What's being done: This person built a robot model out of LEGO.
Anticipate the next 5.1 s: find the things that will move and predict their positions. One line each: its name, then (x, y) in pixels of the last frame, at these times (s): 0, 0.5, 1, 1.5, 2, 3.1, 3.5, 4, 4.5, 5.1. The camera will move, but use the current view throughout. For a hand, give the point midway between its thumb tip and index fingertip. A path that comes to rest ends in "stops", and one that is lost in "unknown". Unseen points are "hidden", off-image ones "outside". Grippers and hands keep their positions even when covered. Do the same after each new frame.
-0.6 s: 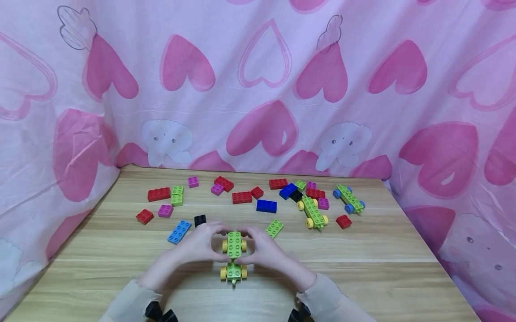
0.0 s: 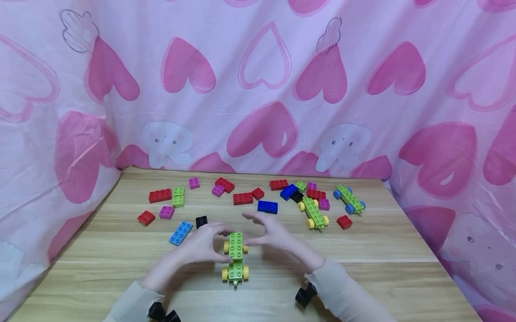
small red square brick: (258, 194) (258, 194) (258, 194) (258, 194) (258, 193) (261, 190) (255, 192) (243, 211) (238, 228) (237, 233)
right hand: (242, 230) (262, 191) (261, 187) (258, 190) (257, 193) (259, 190) (253, 194) (241, 212) (236, 230) (234, 236)

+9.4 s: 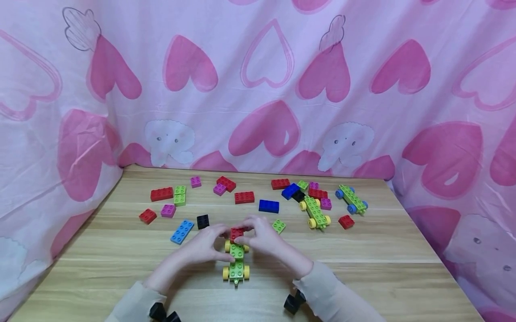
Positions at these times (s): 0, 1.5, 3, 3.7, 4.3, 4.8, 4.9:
green LEGO car with yellow wheels and green top brick: (236, 260) (236, 259) (232, 245) (228, 229) stops
small red square brick: (237, 234) (236, 235) (232, 220) (228, 206) stops
left hand: (236, 249) (236, 241) (232, 231) (226, 214) stops
right hand: (233, 236) (238, 234) (234, 220) (231, 206) stops

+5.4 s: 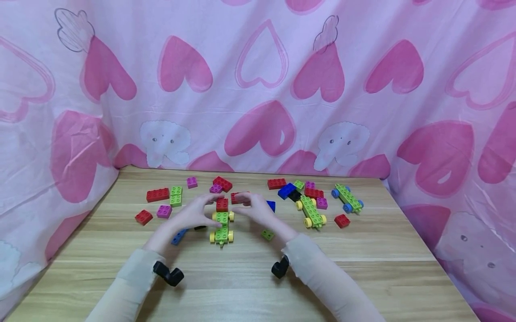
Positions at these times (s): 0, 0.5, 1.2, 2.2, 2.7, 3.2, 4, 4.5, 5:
green LEGO car base with yellow wheels: (311, 212) (311, 212) (311, 212) (311, 212) (311, 211) (311, 209) (301, 230) (298, 243) (298, 248)
left hand: (224, 210) (224, 210) (224, 210) (223, 211) (223, 210) (223, 208) (262, 209) (282, 230) (285, 238)
right hand: (232, 203) (258, 199) (303, 197) (311, 212) (310, 211) (310, 211) (300, 231) (297, 245) (294, 249)

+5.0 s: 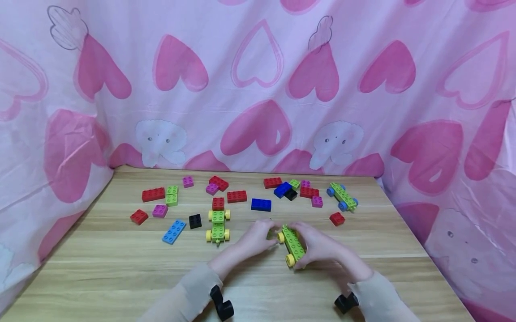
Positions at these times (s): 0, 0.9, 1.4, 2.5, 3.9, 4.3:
left hand: (281, 236) (284, 237) (289, 242) (290, 250) stops
right hand: (290, 247) (292, 243) (296, 242) (300, 244) (319, 198) (320, 200)

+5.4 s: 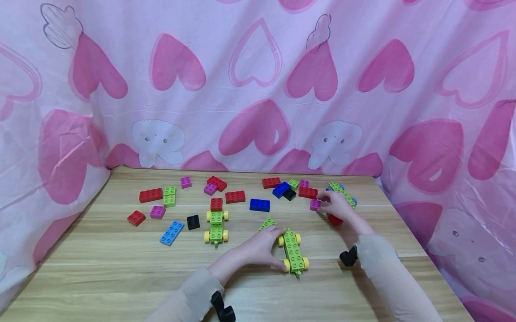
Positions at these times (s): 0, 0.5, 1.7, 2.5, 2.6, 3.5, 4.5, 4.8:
small magenta square brick: (315, 205) (316, 205) (297, 224) (294, 239) stops
right hand: (318, 204) (316, 206) (298, 228) (293, 243) stops

